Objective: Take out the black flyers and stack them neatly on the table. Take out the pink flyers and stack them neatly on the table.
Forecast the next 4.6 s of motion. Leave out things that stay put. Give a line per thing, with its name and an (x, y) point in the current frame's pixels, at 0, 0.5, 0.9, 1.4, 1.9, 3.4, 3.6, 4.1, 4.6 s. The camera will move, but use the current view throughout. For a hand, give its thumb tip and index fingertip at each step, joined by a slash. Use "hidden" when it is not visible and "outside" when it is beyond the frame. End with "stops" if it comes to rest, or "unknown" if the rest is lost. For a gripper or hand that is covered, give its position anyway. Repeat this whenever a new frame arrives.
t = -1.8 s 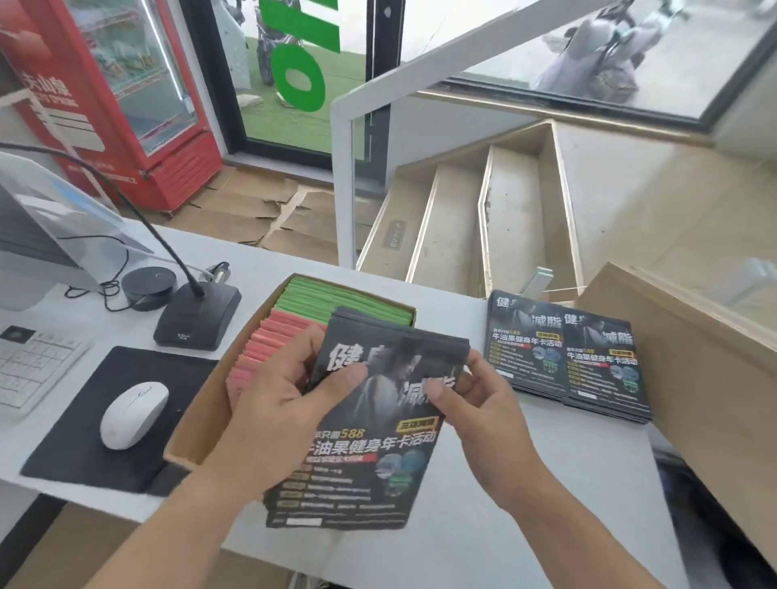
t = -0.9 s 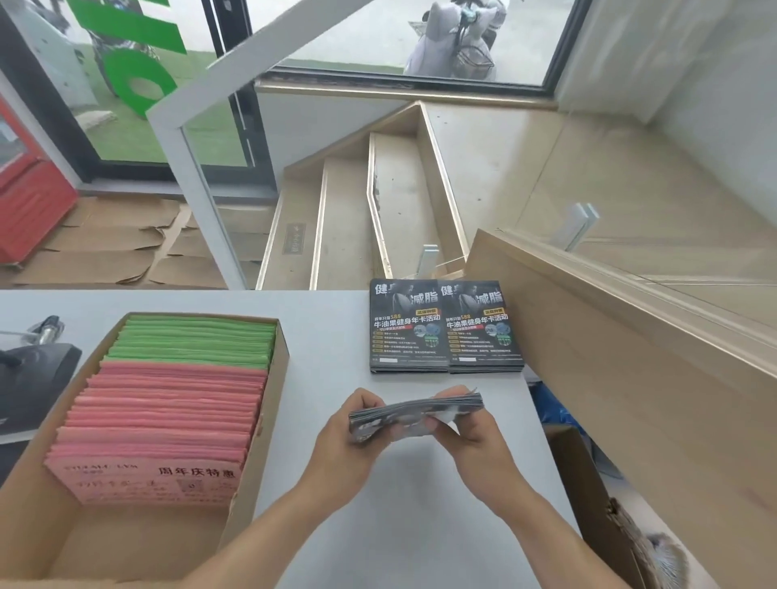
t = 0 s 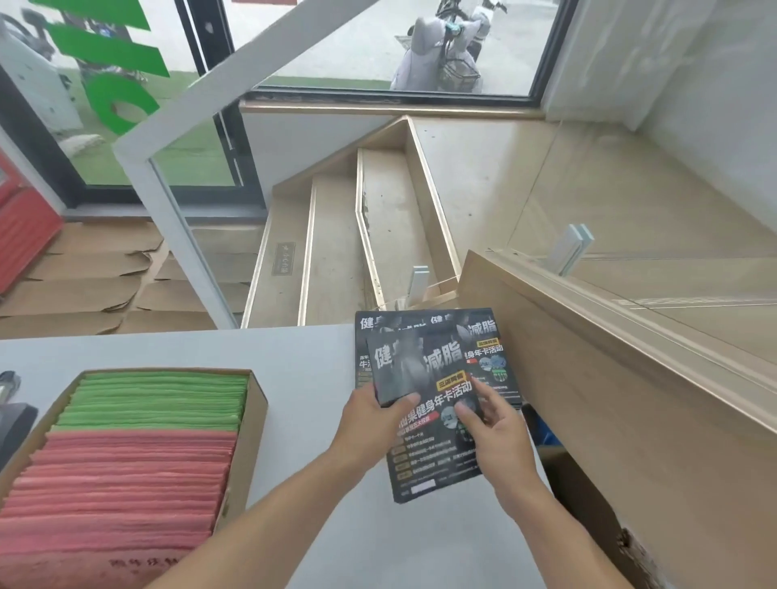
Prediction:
bunch of black flyers: (427, 410) (465, 352) (465, 356) (464, 357) (464, 359) (472, 354) stops
left hand: (414, 389)/(411, 384) (396, 357)/(366, 345) (394, 367)/(374, 351) (402, 355)/(371, 347) (379, 406)/(358, 339) (373, 435)/(354, 375) (240, 471)/(235, 431) outside/(38, 553) outside/(49, 544)
right hand: (459, 402)/(464, 376) (497, 344)/(498, 327) (490, 353)/(507, 336) (487, 355)/(494, 341) (495, 403)/(478, 343) (458, 394)/(447, 330) (320, 415)/(308, 386) outside/(115, 533) outside/(136, 547)

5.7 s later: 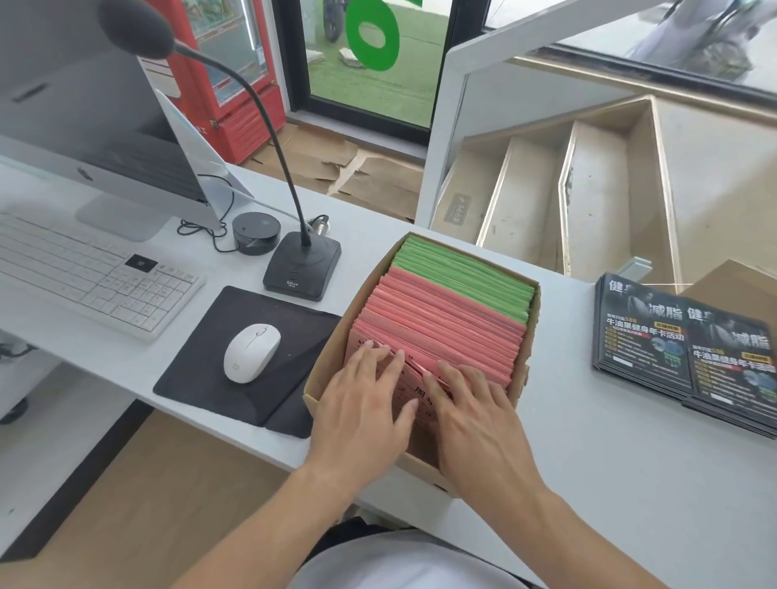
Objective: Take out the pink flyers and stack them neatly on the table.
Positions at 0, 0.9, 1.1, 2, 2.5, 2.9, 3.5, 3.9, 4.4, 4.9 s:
bunch of pink 99 monthly-card flyers: (410, 383) (622, 472) (643, 492) (654, 510) (661, 494) (658, 483) (693, 445) (690, 442) (696, 439) (705, 441)
left hand: (414, 397)/(398, 350) (602, 457)/(560, 444) (612, 489)/(586, 475) (633, 519)/(624, 502) (630, 488)/(622, 478) (599, 461)/(601, 450) (645, 431)/(624, 395) (637, 448)/(632, 407) (651, 445)/(654, 417) (660, 479)/(622, 394)
right hand: (447, 428)/(437, 385) (668, 460)/(683, 449) (693, 517)/(705, 509) (707, 535)/(710, 524) (713, 523)/(723, 514) (723, 519)/(723, 497) (771, 477)/(771, 438) (756, 503)/(769, 467) (759, 494)/(766, 461) (755, 493)/(770, 461)

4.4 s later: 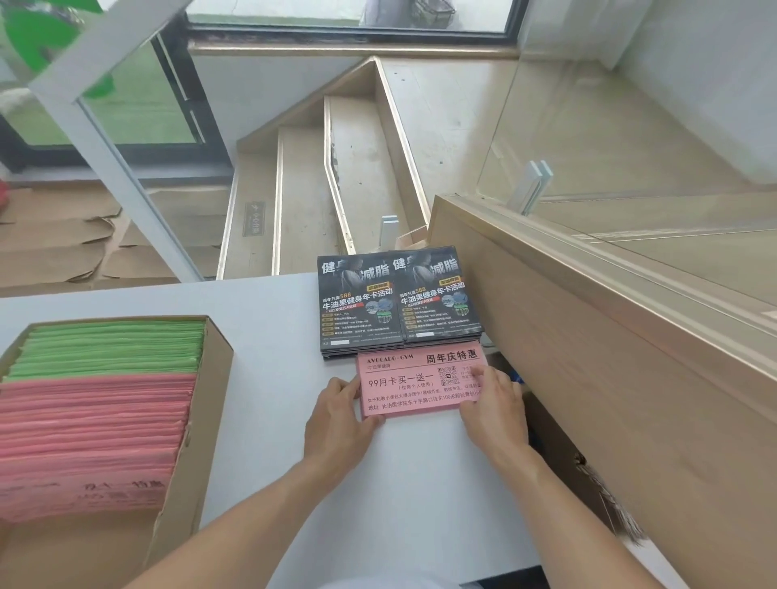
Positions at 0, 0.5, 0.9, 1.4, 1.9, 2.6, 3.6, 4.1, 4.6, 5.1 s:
bunch of pink 365 annual-card flyers: (79, 499) (79, 499) (79, 499) (83, 501) (88, 501) (78, 519) (268, 515) (382, 492) (366, 483) (382, 488)
left hand: (379, 411)/(376, 382) (391, 439)/(349, 374) (202, 490)/(200, 460) (35, 530)/(22, 465) (35, 525)/(21, 467) (34, 536)/(32, 495) (184, 558)/(189, 548) (328, 511)/(332, 485) (315, 496)/(314, 477) (348, 502)/(339, 499)
right hand: (473, 400)/(474, 368) (464, 405)/(467, 371) (253, 451)/(235, 434) (148, 493)/(133, 465) (152, 481)/(129, 473) (120, 514)/(96, 500) (322, 493)/(305, 474) (421, 494)/(425, 477) (428, 487)/(418, 460) (423, 485)/(428, 468)

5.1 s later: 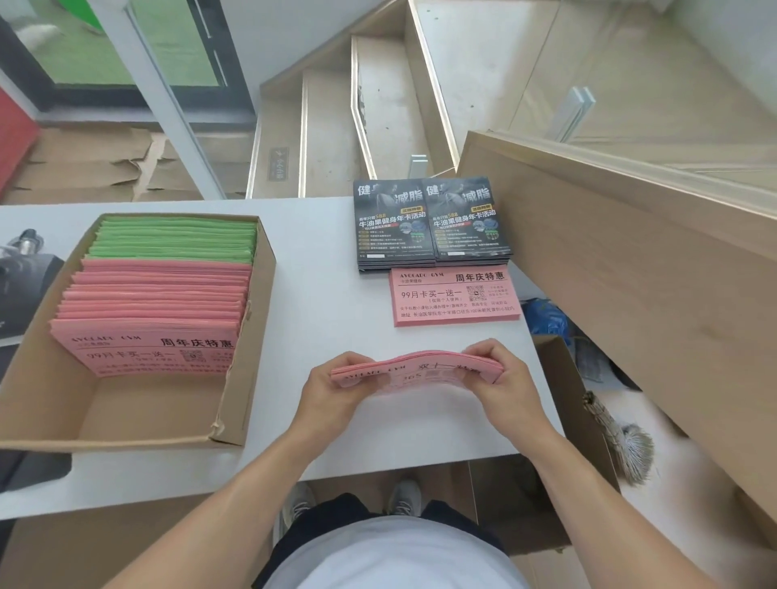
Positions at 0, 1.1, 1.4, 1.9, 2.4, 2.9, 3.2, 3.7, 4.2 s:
bunch of pink 365 annual-card flyers: (416, 370) (445, 293) (454, 291) stops
bunch of pink 99 monthly-card flyers: (143, 347) (143, 347) (143, 347) (143, 347) (143, 347) (143, 347) (168, 349) (168, 352) (163, 360)
left hand: (387, 379)/(380, 375) (393, 296)/(388, 285) (411, 300)/(388, 274) (417, 324)/(405, 296) (416, 328)/(383, 284) (242, 299)/(228, 265) (140, 350)/(120, 301) (142, 366)/(118, 316) (134, 374)/(114, 329)
right hand: (453, 370)/(459, 355) (481, 293)/(498, 276) (491, 292)/(517, 261) (499, 318)/(492, 290) (486, 318)/(478, 287) (308, 311)/(291, 286) (211, 346)/(185, 325) (215, 361)/(205, 323) (220, 368)/(200, 354)

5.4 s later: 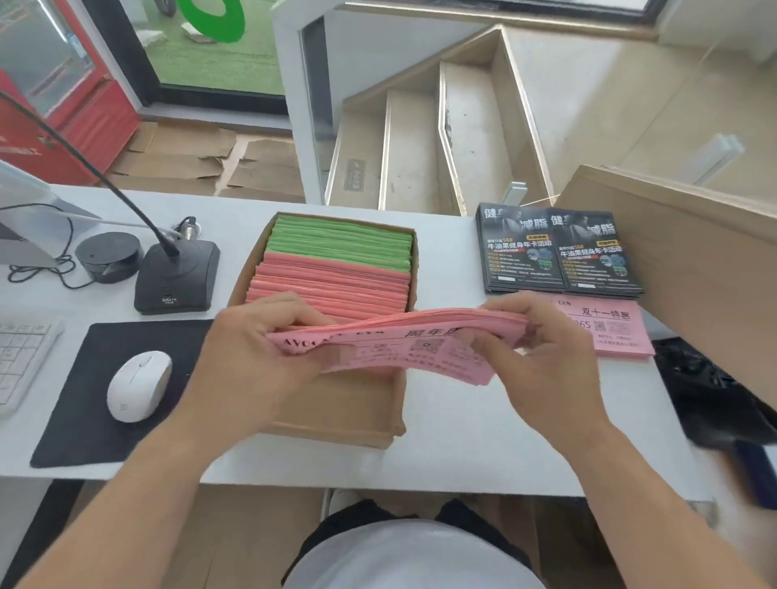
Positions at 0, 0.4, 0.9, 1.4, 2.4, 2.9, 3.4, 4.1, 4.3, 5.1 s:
bunch of pink 99 monthly-card flyers: (401, 344) (581, 375) (549, 399) (556, 392) (582, 325) (580, 322) (583, 324) (581, 324) (581, 324) (596, 324)
left hand: (349, 357)/(348, 339) (539, 385)/(550, 383) (520, 409)/(511, 369) (524, 397)/(521, 379) (543, 325)/(536, 311) (549, 343)/(512, 304) (550, 348)/(533, 308) (554, 347)/(541, 323) (553, 347)/(538, 326) (515, 327)/(511, 294)
right hand: (462, 337)/(475, 317) (632, 379)/(648, 372) (596, 407)/(602, 390) (601, 399)/(606, 391) (630, 338)/(642, 323) (627, 333)/(651, 312) (635, 342)/(642, 315) (626, 358)/(629, 320) (625, 355)/(628, 318) (537, 314)/(532, 288)

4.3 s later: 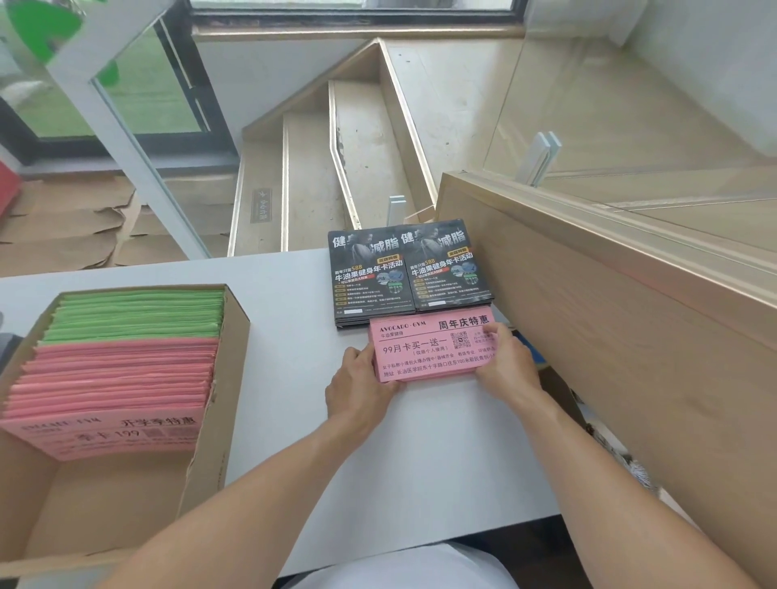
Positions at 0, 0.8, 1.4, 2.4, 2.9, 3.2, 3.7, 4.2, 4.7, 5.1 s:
bunch of pink 199 season-card flyers: (103, 434) (103, 434) (105, 442) (107, 463) (3, 495) (296, 450) (396, 427) (406, 414) (426, 355) (435, 345)
left hand: (401, 377)/(387, 357) (293, 391)/(281, 356) (78, 468)/(48, 405) (65, 471)/(69, 433) outside (240, 473)/(219, 476) (359, 441)/(347, 435) (345, 426)/(353, 425) (372, 367)/(364, 357) (393, 365)/(359, 341)
right hand: (483, 367)/(483, 328) (354, 357)/(343, 330) (157, 433)/(147, 404) (153, 449)/(122, 439) (118, 433)/(98, 422) (369, 405)/(372, 384) (445, 423)/(448, 416) (455, 413)/(452, 404) (476, 358)/(480, 344) (481, 349)/(499, 321)

